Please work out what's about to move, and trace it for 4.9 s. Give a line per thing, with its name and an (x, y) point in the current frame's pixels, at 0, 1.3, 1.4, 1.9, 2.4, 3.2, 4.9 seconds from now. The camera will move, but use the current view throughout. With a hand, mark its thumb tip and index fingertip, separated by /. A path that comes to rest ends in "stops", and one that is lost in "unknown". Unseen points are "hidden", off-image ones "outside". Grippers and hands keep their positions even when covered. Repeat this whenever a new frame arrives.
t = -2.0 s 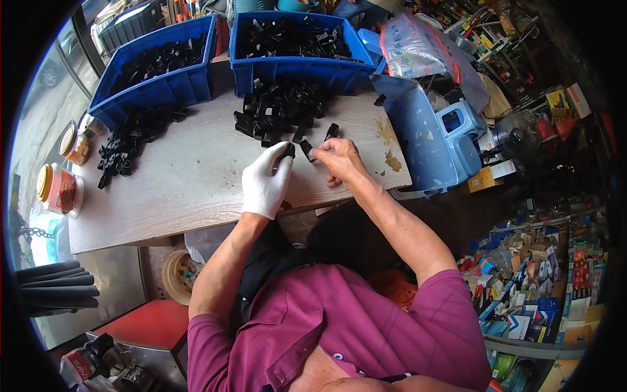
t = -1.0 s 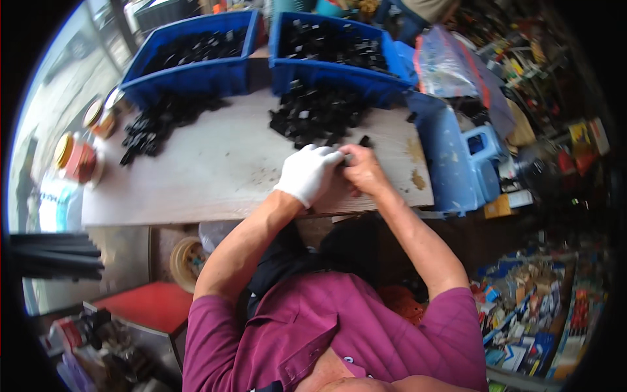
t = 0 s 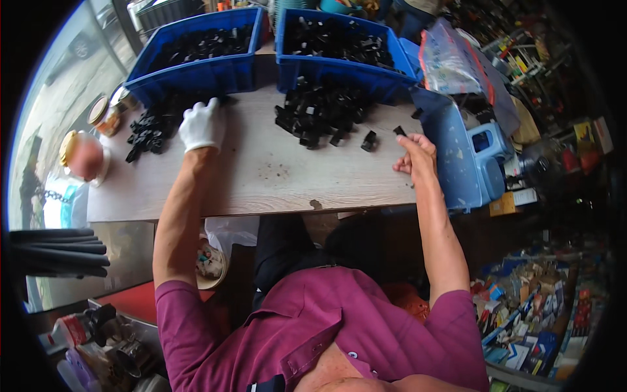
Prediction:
black plastic housing: (369, 141) (354, 149) (344, 154) (347, 161) (349, 158) (397, 129) hidden
left hand: (219, 108)/(214, 106) (248, 135)/(252, 130) (259, 143)/(262, 134) (328, 179)/(342, 157) (334, 170)/(343, 160) (223, 111)/(231, 94) (328, 163)/(336, 153)
right hand: (399, 137)/(403, 137) (355, 158)/(358, 150) (347, 165)/(349, 156) (343, 169)/(337, 156) (346, 169)/(337, 155) (397, 134)/(401, 133) (342, 166)/(337, 156)

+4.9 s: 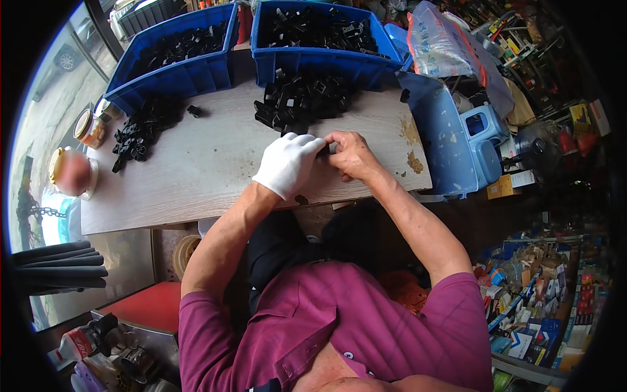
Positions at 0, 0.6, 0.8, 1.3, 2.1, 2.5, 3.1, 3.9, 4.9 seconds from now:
black plastic housing: (324, 150) (331, 151) (329, 152) (381, 119) hidden hidden hidden hidden hidden
small black plastic insert: (196, 111) (196, 111) (196, 111) (210, 117) (233, 127) (233, 133) (279, 153) hidden hidden
black plastic housing: hidden hidden hidden hidden (291, 133) (301, 136) (306, 149) (326, 150) (326, 142)
left hand: (313, 156)/(321, 146) (316, 170)/(322, 152) (313, 168)/(321, 151) (196, 119)/(202, 104) (227, 136)/(230, 130) (228, 139)/(229, 134) (273, 164)/(276, 145) (304, 190)/(314, 151) (162, 157)/(161, 143)
right hand: (329, 157)/(323, 147) (329, 161)/(324, 151) (328, 161)/(323, 151) (381, 126)/(385, 124) (298, 137)/(316, 136) (312, 140)/(317, 142) (314, 154)/(320, 145) (324, 161)/(317, 150) (328, 149)/(335, 143)

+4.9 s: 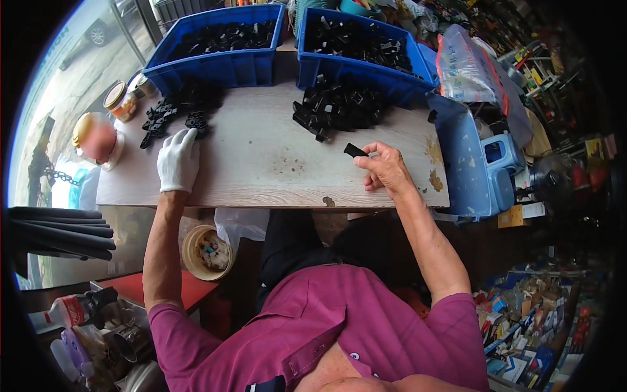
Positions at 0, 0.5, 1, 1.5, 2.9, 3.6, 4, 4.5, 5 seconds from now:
small black plastic insert: hidden (234, 144) (248, 145) (271, 149) hidden hidden hidden hidden hidden
black plastic housing: hidden hidden hidden (319, 135) (346, 162) (412, 130) hidden hidden hidden
small black plastic insert: hidden hidden hidden hidden hidden hidden (230, 125) (273, 137) (302, 132)
left hand: (191, 143)/(193, 129) (208, 142)/(210, 129) (242, 149)/(239, 147) (262, 157)/(264, 149) (327, 177)/(334, 160) (216, 130)/(215, 120) (226, 130)/(230, 120) (270, 145)/(268, 128) (302, 137)/(303, 121)
right hand: (357, 158)/(362, 153) (424, 134)/(426, 137) (322, 137)/(337, 142) (319, 142)/(328, 140) (342, 172)/(337, 162) (408, 136)/(411, 136) (360, 130)/(365, 122) (311, 133)/(318, 126) (310, 142)/(310, 142)

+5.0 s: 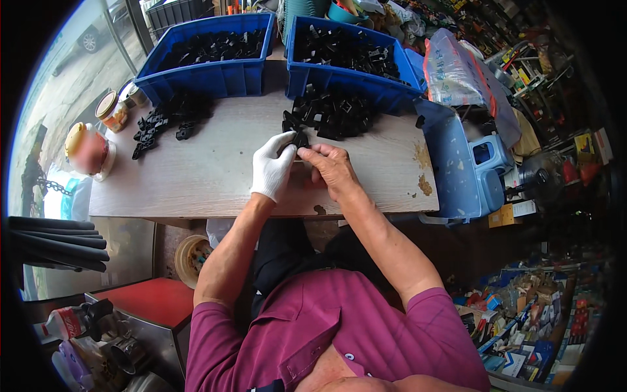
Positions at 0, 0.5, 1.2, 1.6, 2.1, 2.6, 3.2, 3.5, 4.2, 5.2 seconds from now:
black plastic housing: (302, 142) (314, 165) (327, 161) (335, 161) hidden hidden hidden hidden hidden hidden
small black plastic insert: hidden hidden hidden hidden (220, 145) (246, 145) (256, 148) (277, 147) hidden hidden
black plastic housing: hidden hidden hidden hidden hidden hidden (300, 147) (299, 148) (312, 151) (311, 153)
left hand: (292, 148)/(292, 132) (300, 168)/(310, 157) (313, 195)/(319, 162) (178, 131)/(174, 125) (214, 150)/(212, 150) (239, 152)/(243, 144) (253, 156)/(253, 143) (273, 154)/(275, 140) (297, 154)/(309, 147) (296, 163)/(306, 153)
right hand: (299, 153)/(299, 153) (309, 170)/(312, 176) (321, 173)/(317, 155) (335, 167)/(340, 161) (394, 142)/(396, 141) (310, 148)/(302, 129) (304, 151)/(307, 145) (302, 158)/(303, 145) (310, 161)/(304, 150) (307, 162)/(302, 151)

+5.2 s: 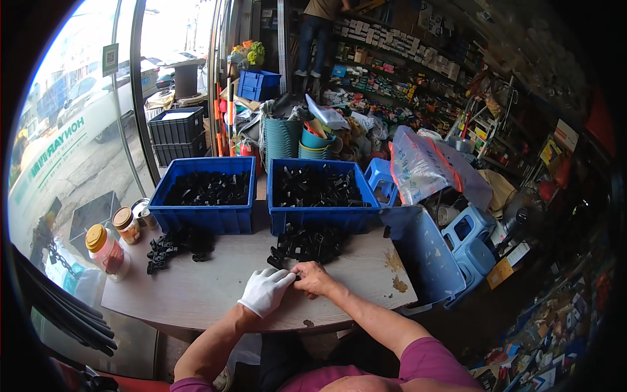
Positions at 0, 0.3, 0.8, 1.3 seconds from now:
black plastic housing: (297, 277) (293, 283) (344, 262) hidden
left hand: (285, 287)/(292, 278) (283, 291)/(290, 281) (197, 257)/(194, 249) (219, 265)/(217, 256)
right hand: (295, 285)/(290, 277) (291, 288)/(287, 279) (346, 266)/(349, 262) (341, 262)/(344, 259)

